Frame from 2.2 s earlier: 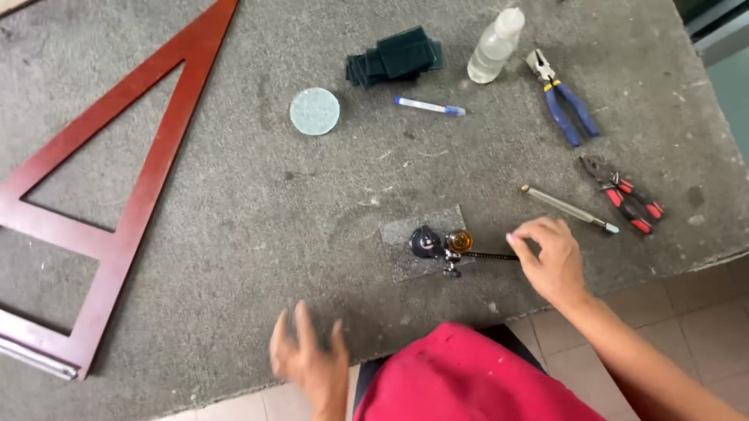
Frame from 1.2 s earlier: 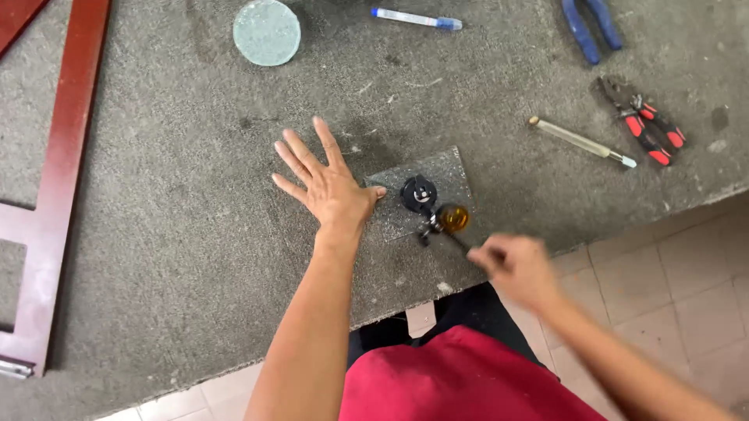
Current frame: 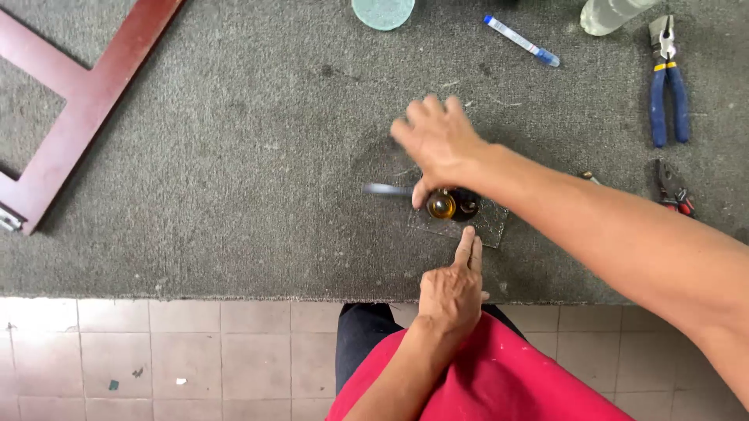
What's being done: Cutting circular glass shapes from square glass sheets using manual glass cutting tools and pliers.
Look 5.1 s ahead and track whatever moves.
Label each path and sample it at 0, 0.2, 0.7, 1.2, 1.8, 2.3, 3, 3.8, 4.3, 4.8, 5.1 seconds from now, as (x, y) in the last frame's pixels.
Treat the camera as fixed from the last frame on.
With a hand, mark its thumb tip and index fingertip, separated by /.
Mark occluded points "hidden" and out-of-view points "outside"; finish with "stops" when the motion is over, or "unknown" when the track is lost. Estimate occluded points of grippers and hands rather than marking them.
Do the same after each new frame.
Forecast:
black circle glass cutter with amber knob: (445, 203) (452, 188) (458, 185) (491, 207) (479, 225) (480, 230) (475, 236) (383, 171) (291, 143) stops
pen-style glass cutter with brass end: (591, 179) (591, 179) (591, 179) (591, 179) (591, 179) (591, 179) (591, 179) (551, 230) (505, 232) (579, 275) (641, 331)
left hand: (484, 295)/(473, 239) (482, 292)/(472, 238) (423, 265)/(430, 218) (414, 252)/(432, 221) (416, 245)/(436, 225) (455, 230)/(464, 176) (458, 224)/(467, 201) (386, 207)/(380, 193) (300, 166)/(285, 170) (389, 212)/(371, 193) (432, 209)/(418, 197)
right hand: (417, 202)/(408, 138) (436, 168)/(456, 110) (453, 153)/(482, 100) (507, 196)/(570, 178) (494, 239)/(544, 232) (486, 206)/(492, 182) (469, 213)/(476, 207) (558, 256)/(565, 244) (510, 252)/(514, 242) (561, 294)/(564, 295) (603, 337)/(602, 338)

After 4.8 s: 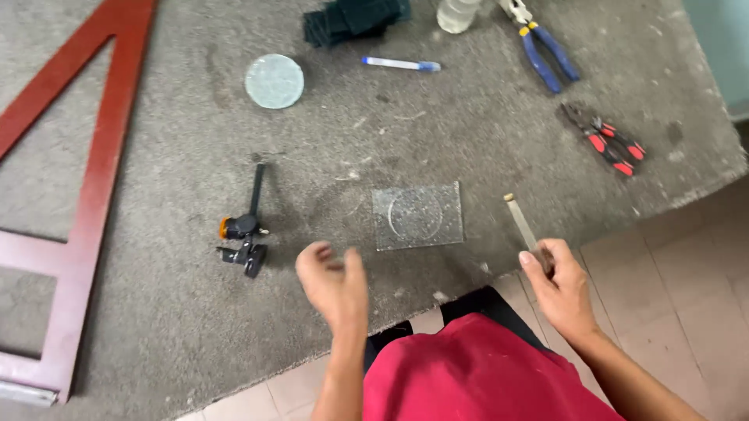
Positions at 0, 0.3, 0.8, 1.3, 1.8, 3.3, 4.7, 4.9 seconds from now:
clear textured glass piece: (418, 216) (420, 214) (459, 214) (459, 214) (459, 214) (459, 214) (464, 212) (477, 210)
pen-style glass cutter with brass end: (528, 235) (591, 263) (624, 230) (548, 252) (529, 249) (519, 203) (635, 303) (615, 326)
left hand: (351, 251)/(329, 242) (393, 229)/(376, 225) (418, 214)/(388, 201) (427, 212)/(369, 189) (428, 211)/(368, 188) (423, 213)/(369, 188) (444, 221)/(413, 220) (455, 210)/(425, 208)
right hand: (527, 257)/(532, 256) (574, 280)/(575, 280) (586, 230)/(580, 223) (514, 238)/(519, 235) (504, 235)/(512, 240) (495, 189)/(501, 196) (605, 304)/(597, 306) (608, 329)/(605, 317)

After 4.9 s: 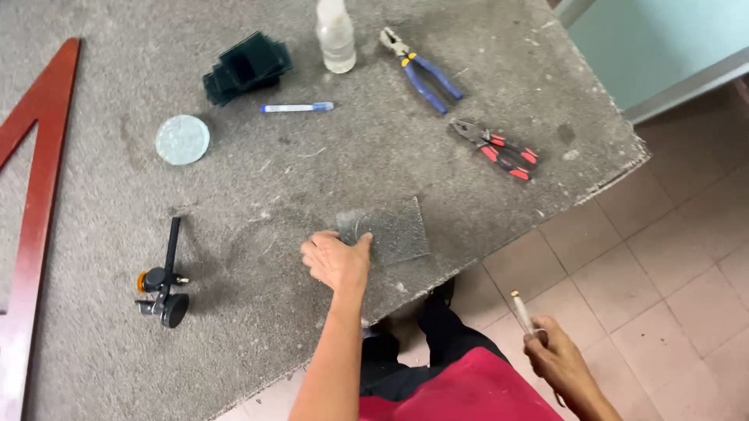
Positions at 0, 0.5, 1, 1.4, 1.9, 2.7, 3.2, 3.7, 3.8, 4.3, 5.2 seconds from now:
clear textured glass piece: (385, 233) (411, 286) (409, 280) (410, 280) (409, 281) (411, 278) (413, 276) (360, 270) (363, 269) (358, 261) (358, 261)
pen-style glass cutter with brass end: (530, 330) (532, 391) (437, 350) (430, 345) (431, 347) (458, 327) (486, 358) (477, 415) (465, 411) (438, 324) (403, 310)
left hand: (365, 235)/(336, 237) (391, 262)/(388, 254) (393, 275)/(375, 239) (395, 276)/(376, 240) (395, 275)/(377, 239) (398, 276)/(391, 242) (403, 278)/(394, 245) (373, 248)/(362, 253) (380, 230)/(388, 230) (335, 279)/(300, 251) (342, 279)/(305, 249)
right hand: (526, 334)/(528, 321) (522, 386)/(501, 375) (456, 364)/(442, 346) (450, 352)/(432, 341) (454, 353)/(437, 341) (480, 340)/(466, 327) (497, 365)/(491, 364) (480, 400)/(493, 376) (476, 406)/(471, 375) (412, 311)/(414, 306) (383, 298)/(379, 288)

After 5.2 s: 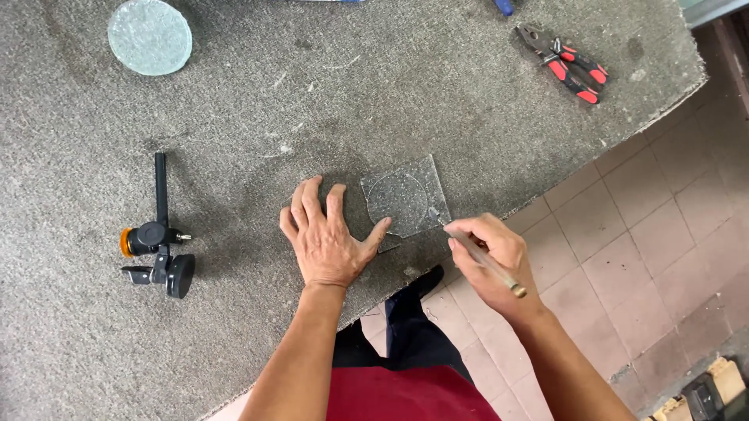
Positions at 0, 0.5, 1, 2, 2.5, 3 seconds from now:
pen-style glass cutter with brass end: (480, 254) (481, 247) (479, 248) (470, 189) (465, 196) (525, 243)
left hand: (388, 222)/(342, 187) (387, 222)/(343, 188) (388, 222)/(343, 187) (388, 211)/(335, 182) (387, 207)/(336, 181) (380, 216)/(347, 198)
right hand: (452, 241)/(446, 231) (453, 226)/(459, 230) (451, 226)/(459, 235) (439, 177)/(444, 189) (435, 172)/(447, 187) (490, 221)/(490, 225)

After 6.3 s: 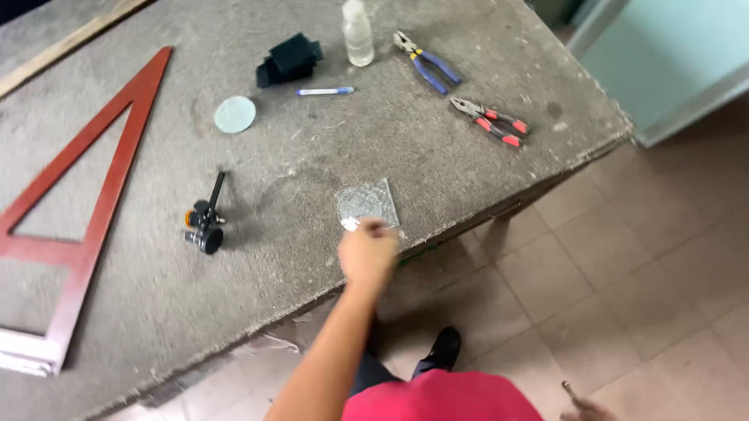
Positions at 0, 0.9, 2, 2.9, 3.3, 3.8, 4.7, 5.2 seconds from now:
clear textured glass piece: (366, 206) (416, 232) (421, 240) (421, 241) (420, 240) (422, 239) (419, 234) (400, 233)
pen-style glass cutter with brass end: (576, 399) (476, 380) (433, 300) (462, 279) (465, 279) (478, 300) (495, 350) (456, 323)
left hand: (393, 234)/(385, 229) (397, 219)/(396, 215) (404, 228)/(392, 199) (404, 229)/(392, 201) (403, 228)/(392, 200) (405, 228)/(392, 200) (409, 229)/(428, 203) (393, 233)/(383, 215)
right hand: (585, 405)/(573, 388) (493, 386)/(480, 370) (454, 314)/(442, 304) (482, 294)/(470, 283) (486, 297)/(472, 288) (506, 319)/(492, 312) (516, 319)/(510, 324) (497, 325)/(458, 315)

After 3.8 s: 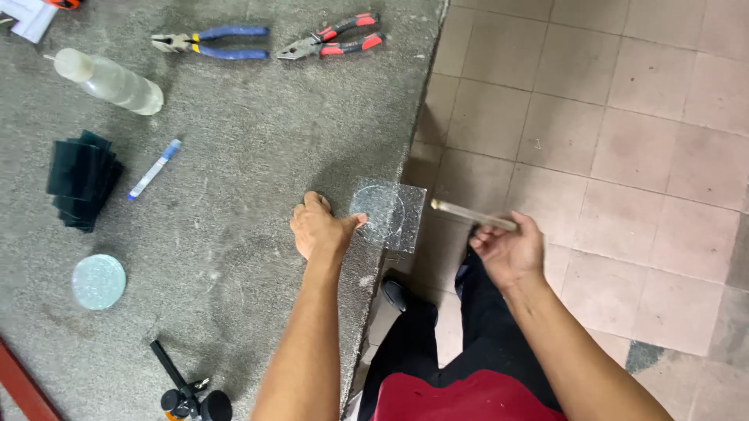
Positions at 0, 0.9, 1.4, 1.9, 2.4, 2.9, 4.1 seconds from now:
black circle glass cutter with amber knob: (185, 393) (185, 393) (185, 393) (185, 393) (185, 393) (185, 393) (290, 192)
clear textured glass piece: (386, 214) (380, 212) (365, 230) (371, 229) (365, 225) (374, 225) (100, 292)
pen-style glass cutter with brass end: (480, 218) (531, 243) (484, 257) (460, 226) (452, 227) (541, 248) (265, 98)
left hand: (364, 222)/(328, 210) (368, 218)/(360, 182) (359, 239)/(335, 232) (362, 242)/(327, 235) (360, 241)/(325, 234) (348, 230)/(335, 230) (100, 312)/(92, 315)
right hand: (515, 210)/(499, 214) (522, 200)/(521, 209) (515, 224)/(477, 245) (483, 212)/(466, 220) (486, 215)/(471, 224) (541, 237)/(531, 239) (287, 200)/(271, 185)

